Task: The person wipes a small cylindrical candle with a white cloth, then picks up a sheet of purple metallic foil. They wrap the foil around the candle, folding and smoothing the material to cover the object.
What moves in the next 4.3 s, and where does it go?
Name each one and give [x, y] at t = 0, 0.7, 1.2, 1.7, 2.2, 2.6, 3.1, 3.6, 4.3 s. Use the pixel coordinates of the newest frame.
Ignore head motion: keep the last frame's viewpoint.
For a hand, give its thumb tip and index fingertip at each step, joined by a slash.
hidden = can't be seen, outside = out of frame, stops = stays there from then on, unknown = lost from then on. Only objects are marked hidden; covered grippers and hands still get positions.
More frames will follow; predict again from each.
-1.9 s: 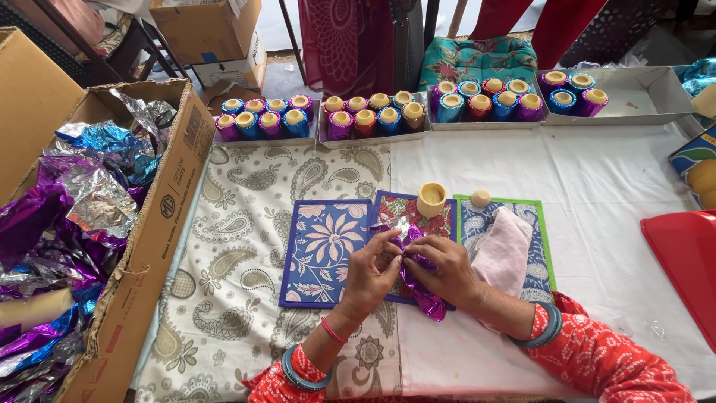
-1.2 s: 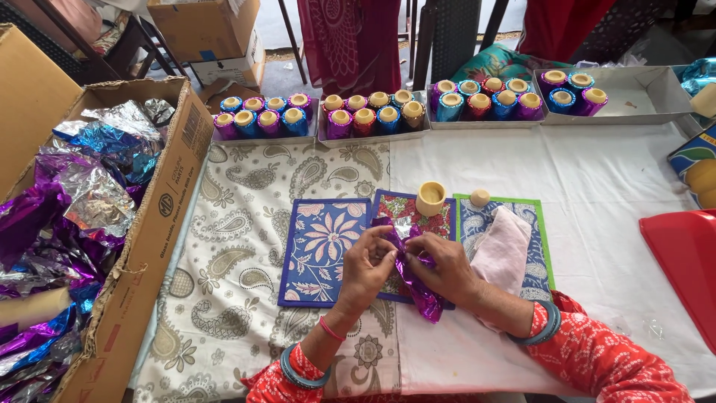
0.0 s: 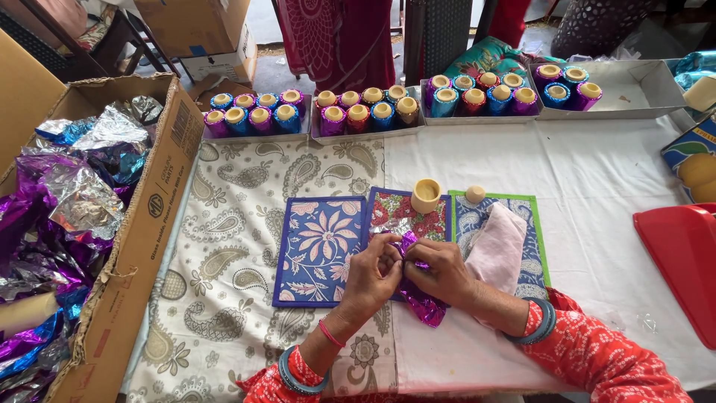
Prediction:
purple and silver foil sheet: [411, 271] [411, 271] [411, 273] [407, 274] [404, 294] [391, 284] [389, 284] [381, 273] [369, 234]
left hand: [400, 263]/[401, 238] [394, 254]/[390, 230] [396, 260]/[399, 238] [388, 255]/[391, 234] [387, 248]/[383, 239] [374, 240]/[367, 229] [367, 236]/[358, 225] [357, 230]/[348, 220] [303, 211]/[297, 198]
right hand: [407, 265]/[410, 260] [404, 259]/[404, 246] [409, 252]/[415, 247] [404, 245]/[405, 225] [397, 272]/[396, 263] [398, 281]/[395, 269] [396, 275]/[399, 266] [400, 282]/[405, 274] [423, 230]/[419, 211]

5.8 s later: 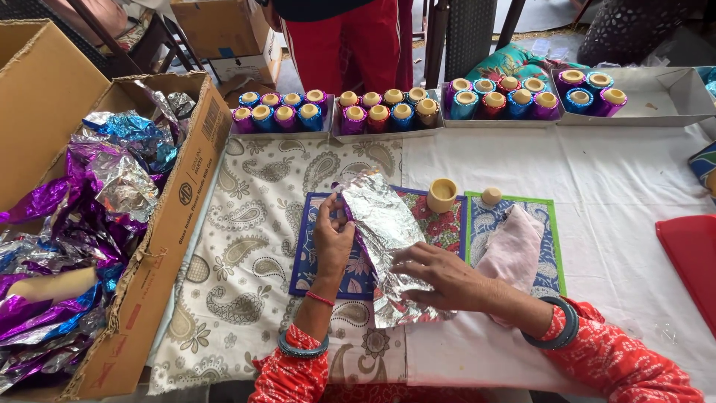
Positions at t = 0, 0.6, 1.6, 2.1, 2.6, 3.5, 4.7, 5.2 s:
purple and silver foil sheet: [387, 249] [411, 265] [401, 293] [400, 296] [397, 288] [401, 294] [399, 278] [398, 284]
cream cylindrical candle: [442, 196] [442, 196] [442, 196] [445, 190] [406, 213] [407, 222] [412, 220] [409, 228]
left hand: [351, 221]/[335, 193] [376, 227]/[350, 192] [422, 269]/[417, 243] [426, 289]/[420, 245] [424, 291]/[418, 248] [396, 235]/[388, 222] [413, 239]/[402, 187] [413, 241]/[410, 208]
right hand: [401, 296]/[397, 276] [401, 280]/[396, 262] [428, 225]/[428, 218] [433, 203]/[445, 162] [405, 234]/[397, 189] [407, 240]/[399, 202] [426, 210]/[420, 199] [427, 233]/[417, 221]

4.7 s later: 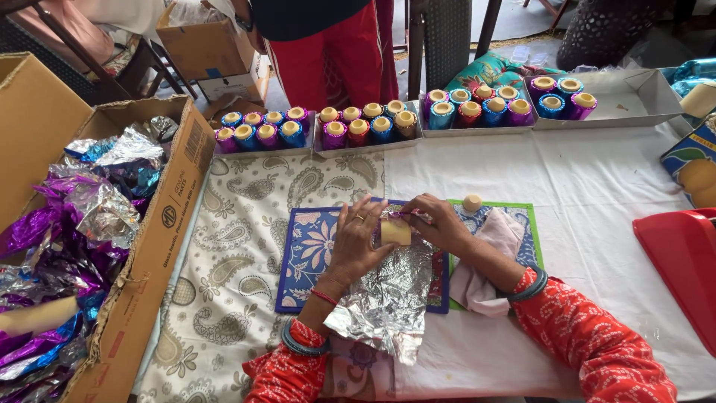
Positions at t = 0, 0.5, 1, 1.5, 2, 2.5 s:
purple and silver foil sheet: [386, 289] [385, 295] [390, 291] [390, 290] [383, 276] [395, 264]
cream cylindrical candle: [395, 231] [393, 238] [402, 235] [402, 237] [402, 226] [407, 222]
left hand: [399, 249]/[384, 199] [398, 251]/[393, 219] [395, 246]/[395, 230] [393, 249]/[387, 247] [392, 235]/[397, 213] [398, 235]/[396, 203]
right hand: [409, 220]/[403, 210] [410, 243]/[400, 231] [405, 238]/[404, 214] [408, 249]/[404, 220] [406, 242]/[408, 211] [408, 239]/[409, 210]

